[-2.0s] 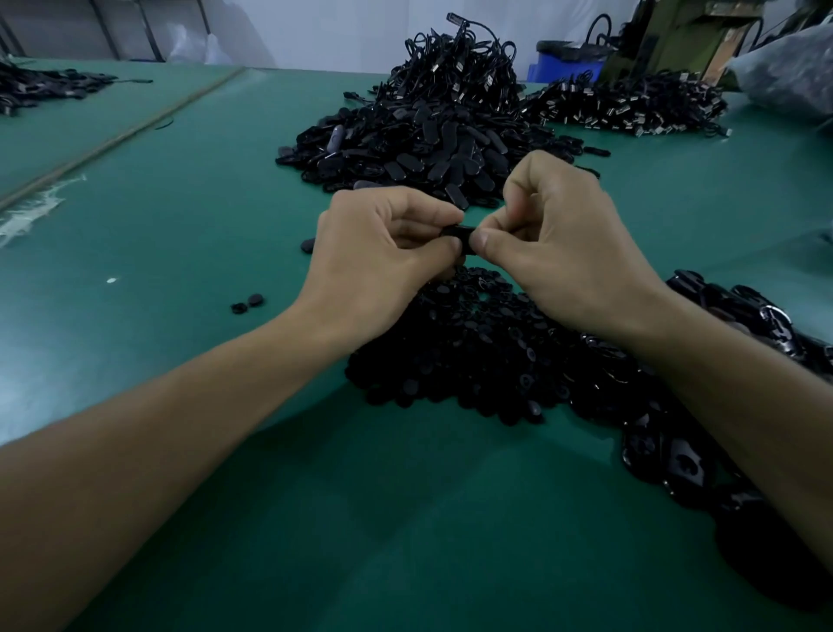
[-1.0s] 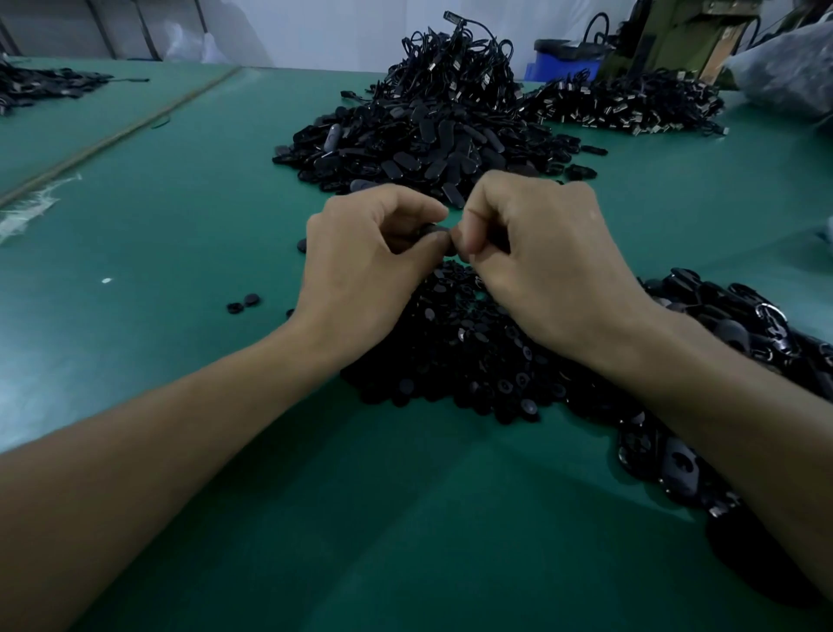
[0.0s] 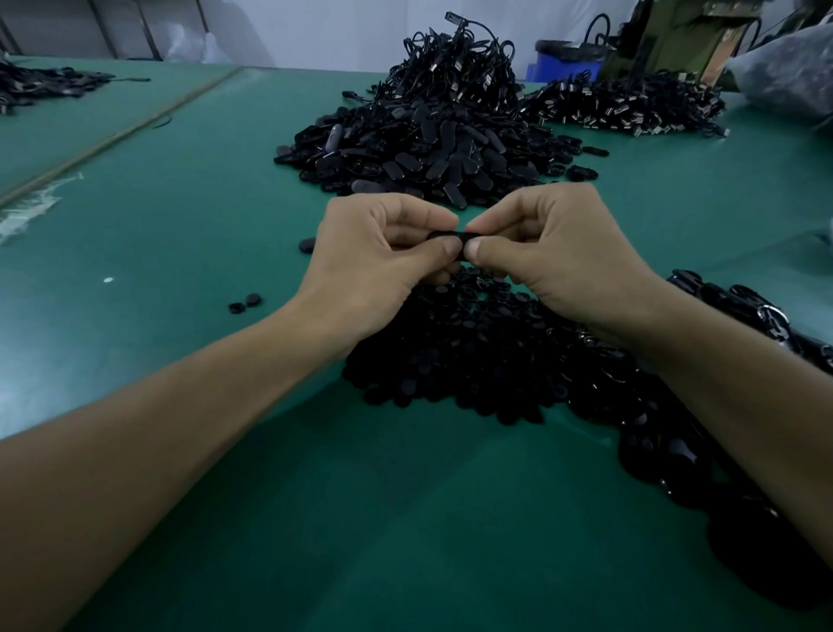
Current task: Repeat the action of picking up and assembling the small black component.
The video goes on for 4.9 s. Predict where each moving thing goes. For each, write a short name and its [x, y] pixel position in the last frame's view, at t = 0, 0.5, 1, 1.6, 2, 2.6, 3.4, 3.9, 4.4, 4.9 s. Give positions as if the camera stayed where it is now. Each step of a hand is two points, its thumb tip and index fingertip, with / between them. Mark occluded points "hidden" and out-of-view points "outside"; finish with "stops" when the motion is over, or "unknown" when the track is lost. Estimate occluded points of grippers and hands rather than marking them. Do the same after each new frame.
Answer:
black oval plastic shell: [453, 241] [447, 242] [332, 190] [339, 228] hidden hidden hidden hidden hidden hidden
black oval plastic shell: hidden hidden hidden [556, 261] [500, 231] [465, 232] [436, 230] [437, 239] stops
left hand: [454, 250]/[454, 233] [447, 248]/[443, 233] [335, 198]/[325, 172] [341, 216]/[341, 211] [411, 197]/[418, 216] [453, 239]/[455, 217] [424, 227]/[424, 215] [428, 238]/[428, 225] stops
right hand: [462, 248]/[468, 239] [464, 244]/[459, 237] [549, 264]/[564, 275] [542, 269]/[543, 257] [498, 233]/[504, 223] [480, 236]/[480, 215] [479, 281]/[479, 285] [472, 261]/[470, 270] [482, 250]/[475, 231] [482, 246]/[477, 217]

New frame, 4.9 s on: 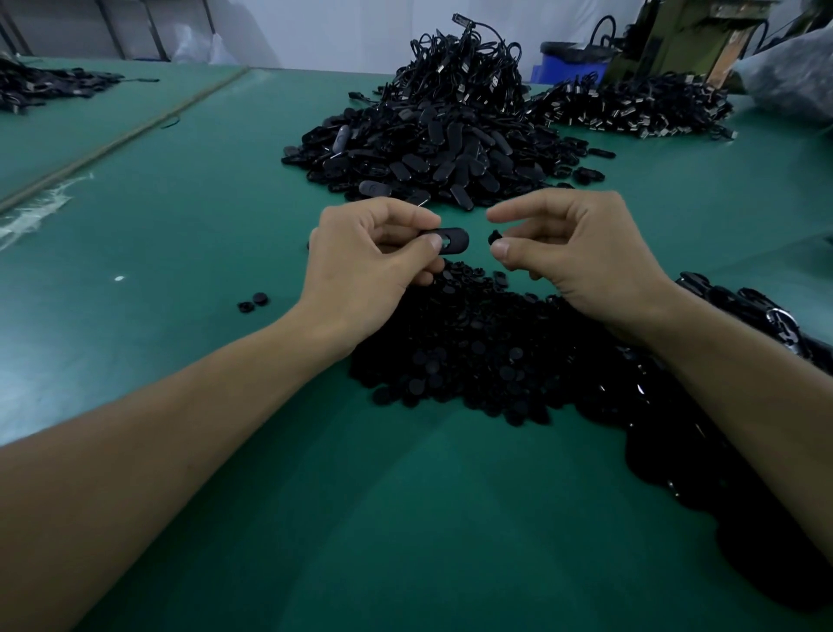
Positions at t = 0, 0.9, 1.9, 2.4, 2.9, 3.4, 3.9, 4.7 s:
black oval plastic shell: [445, 241] [465, 233] [463, 237] [444, 236] [457, 238] [462, 245] stops
small round black button: [496, 238] [481, 229] hidden hidden hidden hidden hidden hidden
left hand: [434, 242]/[437, 227] [455, 243]/[462, 220] [463, 257]/[466, 232] [455, 241]/[448, 228] [463, 246]/[454, 226] [464, 257]/[463, 236] [464, 258]/[464, 239] [463, 260]/[462, 247]
right hand: [490, 247]/[485, 218] [479, 227]/[513, 214] [478, 238]/[522, 245] [476, 252]/[460, 258] [476, 237]/[465, 225] [476, 251]/[477, 244] stops

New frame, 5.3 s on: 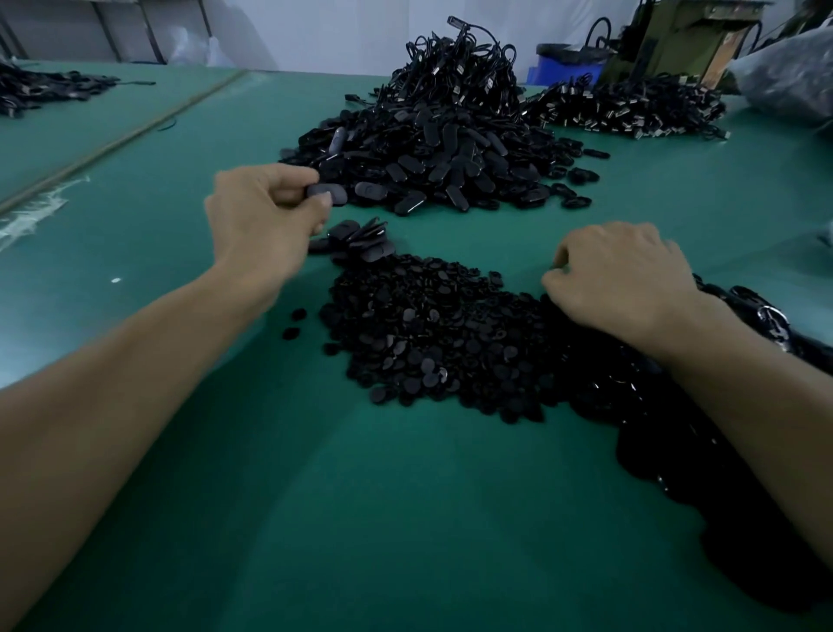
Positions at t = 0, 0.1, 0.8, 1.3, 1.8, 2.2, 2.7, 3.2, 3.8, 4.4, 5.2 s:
black oval plastic shell: hidden hidden [558, 261] [469, 243] [462, 237] [431, 232] [430, 230] [424, 230] [437, 228] [450, 230] [456, 225]
left hand: [325, 194]/[318, 172] [324, 201]/[313, 186] [355, 198]/[367, 201] [455, 253]/[459, 230] [465, 241]/[467, 226] [426, 220]/[415, 215] [418, 227]/[412, 217] [414, 225]/[410, 215] [423, 232]/[422, 212] [441, 241]/[435, 225] [453, 241]/[445, 222]
right hand: [557, 271]/[568, 275] [558, 272]/[569, 278] [532, 264]/[553, 263] [479, 245]/[485, 239] [478, 237]/[462, 216] [472, 288]/[470, 286] [488, 273]/[467, 268] [475, 281]/[457, 290] [475, 246]/[471, 227] [474, 228]/[477, 223] [469, 224]/[472, 225]

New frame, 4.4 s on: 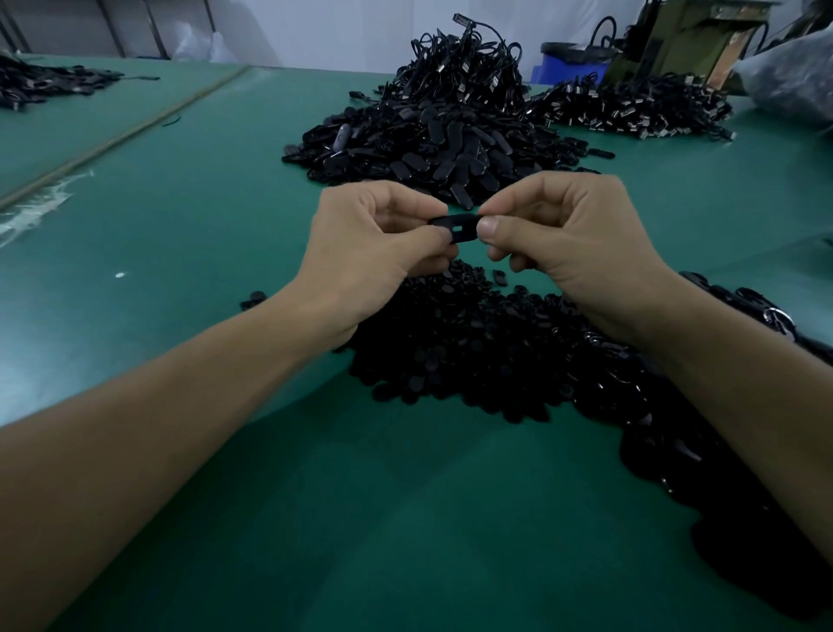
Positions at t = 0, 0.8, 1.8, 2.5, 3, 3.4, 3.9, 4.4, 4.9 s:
black oval plastic shell: [456, 228] [462, 223] [458, 229] [464, 239] [470, 247] [466, 253] [332, 189] [349, 224] hidden
left hand: [446, 239]/[441, 223] [458, 239]/[451, 220] [456, 237]/[456, 224] [452, 245]/[451, 219] [464, 258]/[462, 236] [462, 262]/[455, 248] [335, 200]/[326, 173] [354, 227]/[347, 219] [352, 206]/[359, 206]
right hand: [480, 226]/[483, 222] [475, 222]/[478, 224] [471, 234]/[457, 228] [471, 240]/[470, 229] [473, 250]/[483, 244] [472, 255]/[475, 251] [554, 267]/[573, 278] [548, 262]/[551, 272] [529, 267]/[528, 275]

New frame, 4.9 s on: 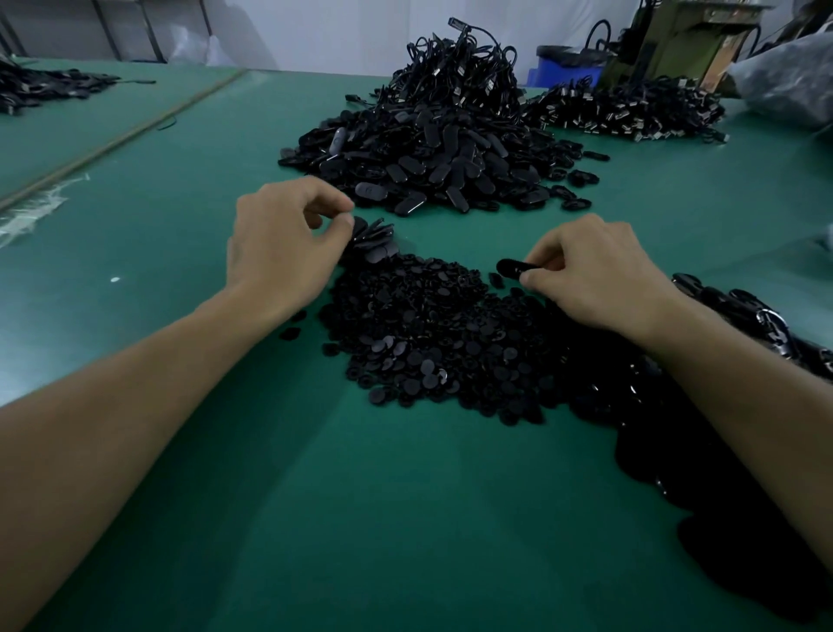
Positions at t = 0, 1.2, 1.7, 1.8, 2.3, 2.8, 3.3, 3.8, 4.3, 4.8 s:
black oval plastic shell: [518, 270] [448, 234] [441, 245] [441, 246] [438, 248] [438, 247] [437, 248] [439, 250] [440, 250] [463, 239]
left hand: [349, 209]/[356, 209] [436, 234]/[437, 222] [432, 238]/[436, 224] [432, 241]/[436, 225] [429, 241]/[431, 231] [428, 240]/[429, 230] [429, 241]/[430, 230] [431, 244]/[437, 232] [432, 245]/[437, 231] [452, 241]/[457, 223]
right hand: [525, 269]/[524, 278] [468, 271]/[468, 253] [469, 295]/[464, 291] [470, 294]/[463, 292] [470, 273]/[466, 260] [484, 273]/[472, 254] [473, 276]/[471, 262] [474, 277]/[471, 265] [472, 274]/[475, 256] [480, 237]/[488, 218]

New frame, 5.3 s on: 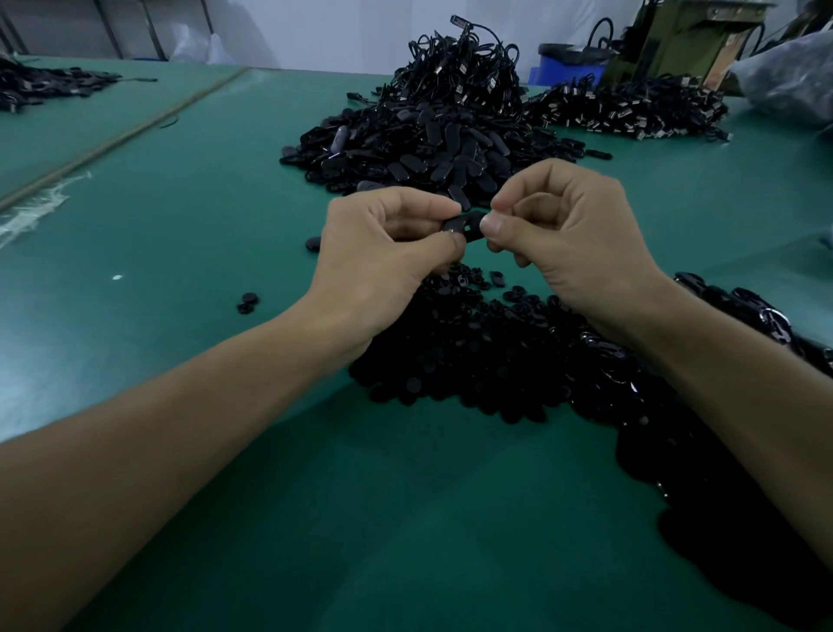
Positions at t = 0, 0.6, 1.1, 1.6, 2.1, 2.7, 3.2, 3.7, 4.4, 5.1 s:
black oval plastic shell: [466, 225] [457, 228] [453, 228] [458, 228] [459, 233] [438, 241] [456, 245] [459, 253] [455, 249] [343, 221]
small round black button: hidden [486, 214] [484, 220] [471, 222] hidden hidden hidden hidden hidden hidden
left hand: [457, 243]/[454, 216] [446, 242]/[444, 220] [443, 242]/[441, 218] [457, 242]/[451, 218] [465, 252]/[462, 226] [449, 248]/[445, 233] [458, 257]/[453, 228] [463, 266]/[460, 247] [446, 251]/[446, 238] [350, 218]/[341, 203]
right hand: [478, 222]/[497, 208] [492, 207]/[469, 207] [487, 221]/[487, 212] [475, 220]/[473, 215] [473, 231]/[467, 226] [466, 251]/[441, 241] [467, 251]/[468, 238] [471, 255]/[474, 253] [483, 234]/[469, 238] [546, 271]/[556, 274]

